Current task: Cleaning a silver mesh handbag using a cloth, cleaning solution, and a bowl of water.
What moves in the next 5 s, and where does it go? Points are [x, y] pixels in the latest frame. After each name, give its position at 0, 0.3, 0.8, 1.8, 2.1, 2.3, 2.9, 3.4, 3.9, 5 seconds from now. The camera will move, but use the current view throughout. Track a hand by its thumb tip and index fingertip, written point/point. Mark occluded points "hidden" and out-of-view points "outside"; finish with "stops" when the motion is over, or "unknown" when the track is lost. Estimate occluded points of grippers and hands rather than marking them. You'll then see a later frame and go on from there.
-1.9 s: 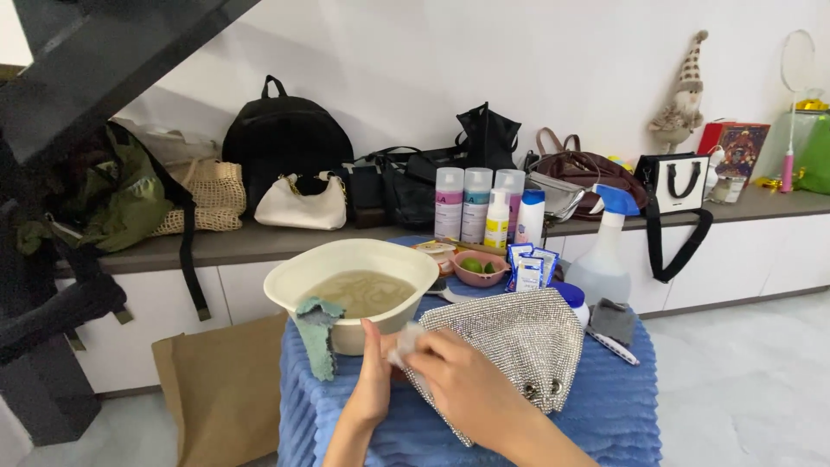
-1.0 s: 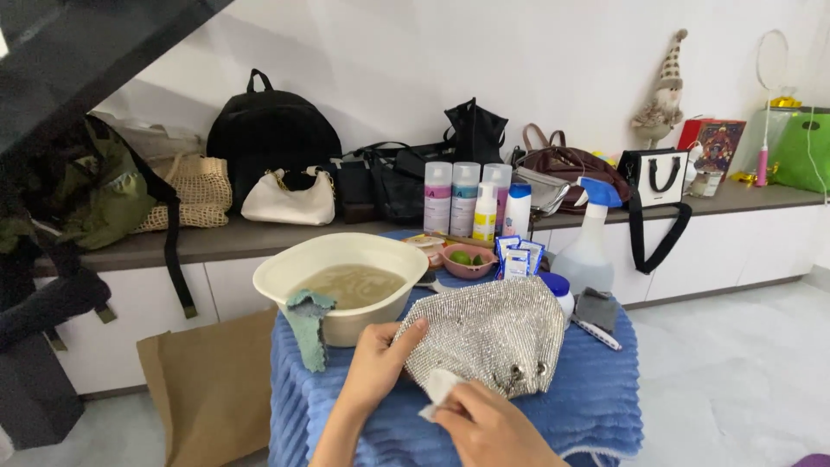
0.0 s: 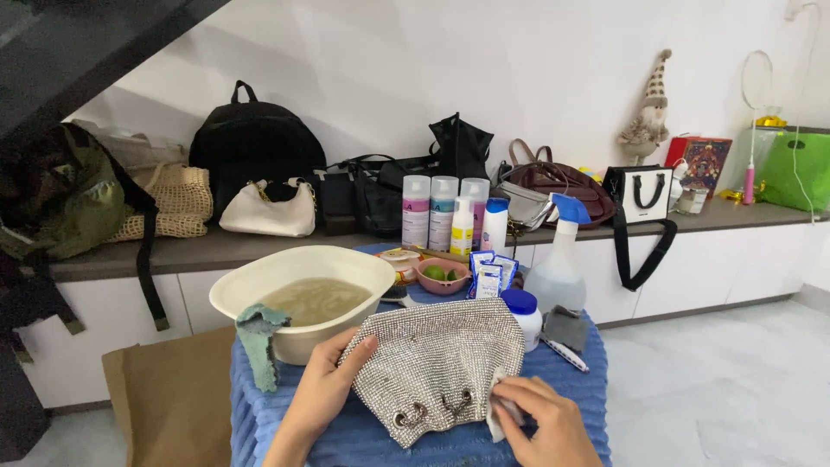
silver mesh handbag: [438, 363] [439, 357] [447, 359] [429, 348] [428, 352] [445, 367] [453, 349] [437, 345] [437, 352] [430, 356]
white cleaning wipe: [501, 407] [506, 340] [552, 359] [510, 357] [515, 378] [531, 352] [485, 392] [444, 359] [466, 379] [479, 366]
left hand: [374, 343]/[389, 336] [378, 342]/[391, 342] [385, 346]/[375, 310] [483, 291]/[466, 283] [480, 294]/[464, 285] [466, 307]/[452, 282] [430, 310]/[426, 291] [439, 377]/[411, 308] [432, 379]/[412, 341] [423, 387]/[400, 342]
right hand: [501, 414]/[495, 393] [516, 335]/[506, 316] [568, 371]/[570, 355] [495, 383]/[500, 379] [505, 402]/[511, 397] [536, 371]/[542, 370] [523, 416]/[501, 405] [468, 416]/[445, 382] [501, 410]/[475, 388] [482, 384]/[480, 331]

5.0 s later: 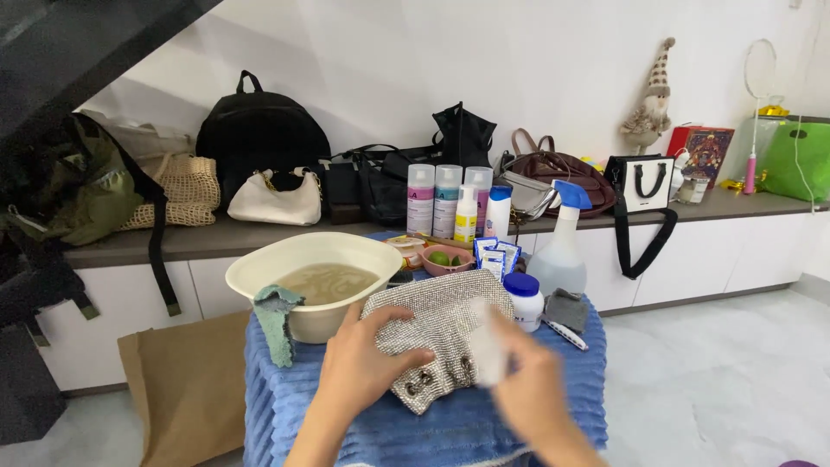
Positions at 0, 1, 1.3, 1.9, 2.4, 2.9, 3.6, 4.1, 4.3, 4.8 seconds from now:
silver mesh handbag: [438, 335] [439, 334] [442, 332] [443, 337] [455, 329] [458, 306] [467, 328] [454, 358] stops
white cleaning wipe: [485, 345] [432, 396] [430, 380] [524, 329] [554, 311] [566, 319] [539, 348] [519, 379] [514, 380] [540, 335]
left hand: [431, 364]/[409, 322] [416, 354]/[406, 330] [414, 359]/[408, 326] [417, 359]/[413, 333] [392, 406]/[444, 374] [449, 362]/[453, 345] [415, 287]/[416, 277] [405, 326]/[377, 309] [395, 351]/[389, 349] [410, 289]/[408, 294]
right hand: [488, 362]/[486, 312] [434, 406]/[423, 392] [446, 413]/[430, 399] [540, 333]/[537, 318] [572, 310]/[560, 303] [588, 310]/[574, 293] [555, 348]/[532, 310] [531, 361]/[504, 356] [526, 364]/[500, 348] [552, 317]/[525, 306]

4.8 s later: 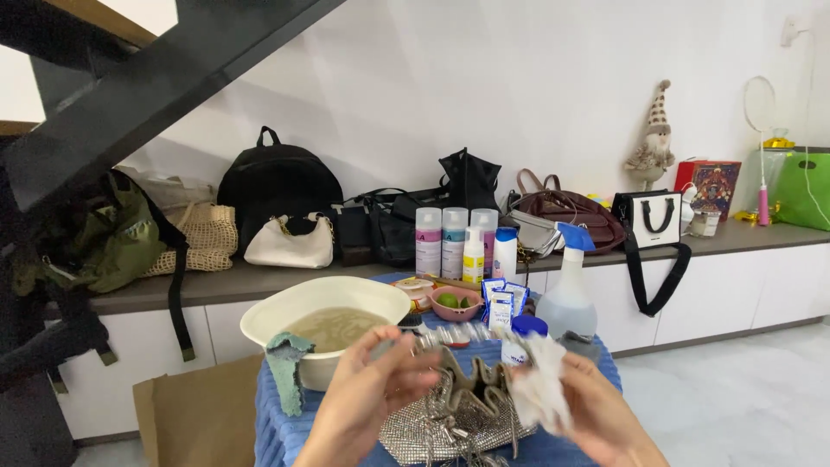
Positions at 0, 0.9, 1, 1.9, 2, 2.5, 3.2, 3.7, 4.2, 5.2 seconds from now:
silver mesh handbag: [456, 413] [444, 407] [441, 408] [468, 388] [468, 388] [458, 388] [447, 396] [460, 391] [450, 391] [471, 389]
white cleaning wipe: [542, 381] [490, 453] [496, 448] [426, 356] [412, 354] [429, 354] [418, 365] [428, 378] [447, 370] [498, 329]
left hand: [406, 338]/[405, 343] [429, 385]/[433, 356] [425, 373]/[424, 357] [411, 405]/[408, 333] [407, 407]/[402, 339] [399, 413]/[403, 339] [399, 413]/[404, 336] [407, 404]/[420, 360] [406, 404]/[421, 356] [462, 379]/[442, 357]
right hand: [552, 362]/[526, 351] [507, 439]/[507, 437] [513, 425]/[516, 425] [432, 390]/[412, 369] [413, 407]/[397, 365] [427, 399]/[418, 367] [429, 373]/[445, 376] [439, 422]/[432, 364] [458, 380]/[446, 360] [517, 336]/[513, 311]

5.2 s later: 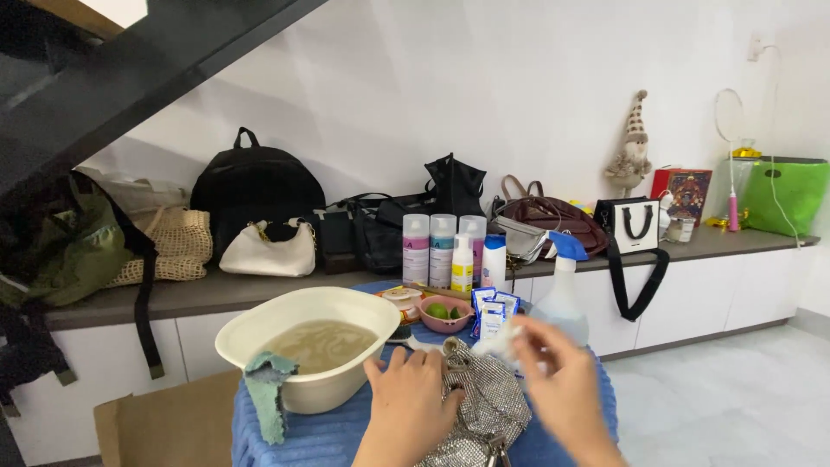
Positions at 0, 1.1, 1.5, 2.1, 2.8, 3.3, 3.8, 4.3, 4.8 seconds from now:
silver mesh handbag: [469, 405] [471, 421] [452, 435] [469, 434] [468, 429] [458, 430] [459, 432] [457, 440] [457, 438]
white cleaning wipe: [497, 341] [507, 362] [466, 398] [473, 338] [568, 375] [532, 369] [542, 377] [555, 336] [583, 280]
left hand: [460, 394]/[437, 372] [443, 421]/[434, 415] [440, 421]/[437, 407] [442, 427]/[424, 424] [449, 408]/[426, 391] outside/[395, 442] [408, 466]/[427, 462] [386, 465]/outside [272, 388]/[295, 392]
right hand: [518, 347]/[512, 321] [533, 382]/[512, 341] [488, 419]/[496, 424] [503, 366]/[478, 348] [579, 391]/[564, 386] [537, 387]/[524, 373] [540, 386]/[533, 366] [559, 354]/[549, 341] [584, 298]/[581, 286]

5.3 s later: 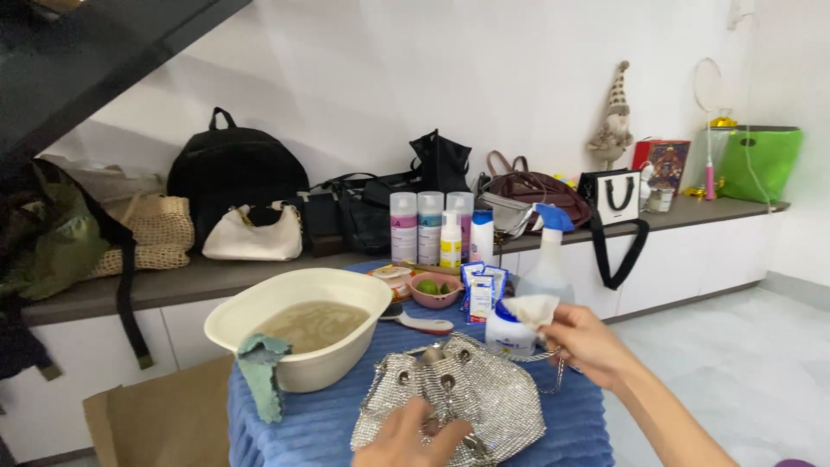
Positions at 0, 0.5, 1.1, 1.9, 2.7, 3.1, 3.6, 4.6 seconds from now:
silver mesh handbag: [450, 402] [446, 391] [447, 401] [460, 404] [447, 400] [451, 390] [452, 387] [458, 387]
white cleaning wipe: [532, 311] [572, 337] [610, 287] [497, 296] [450, 351] [448, 300] [445, 300] [399, 329]
left hand: [455, 440]/[456, 427] [488, 422]/[481, 417] [545, 461]/[524, 426] [401, 402]/[414, 395] [330, 292]/[352, 299] [434, 336]/[422, 310] [429, 322]/[432, 331] [397, 329]/[402, 319]
right hand: [542, 331]/[527, 318] [578, 351]/[561, 330] [613, 309]/[590, 285] [502, 309]/[488, 298] [454, 370]/[440, 357] [449, 307]/[438, 312] [454, 270]/[428, 292] [420, 333]/[402, 300]

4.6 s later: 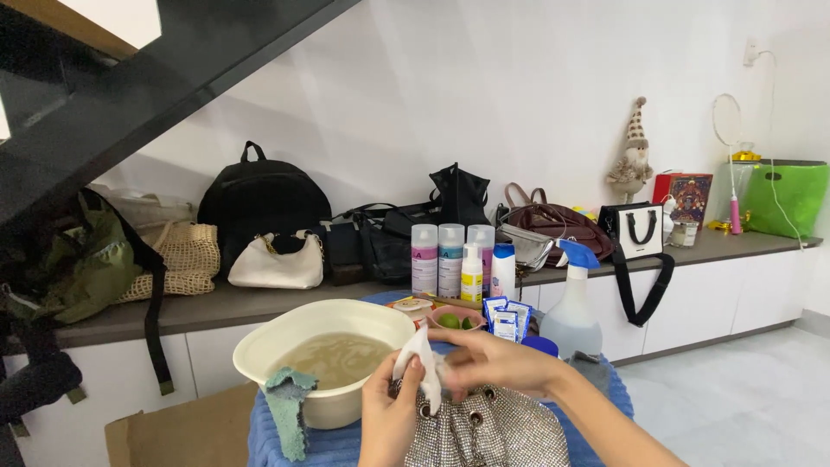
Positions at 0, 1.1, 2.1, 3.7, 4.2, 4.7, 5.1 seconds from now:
silver mesh handbag: [482, 431] [472, 434] [472, 440] [469, 451] [471, 451] [476, 445] [469, 453]
white cleaning wipe: [420, 366] [401, 421] [448, 372] [346, 465] [359, 466] [349, 461] outside
left hand: [418, 366]/[423, 355] [387, 393]/[374, 397] [441, 365]/[437, 379] [339, 439]/[360, 460] [347, 440]/[367, 464] [341, 432]/[361, 448] [353, 428]/[373, 453]
right hand: [445, 373]/[423, 335] [449, 355]/[449, 341] [457, 353]/[470, 342] unknown

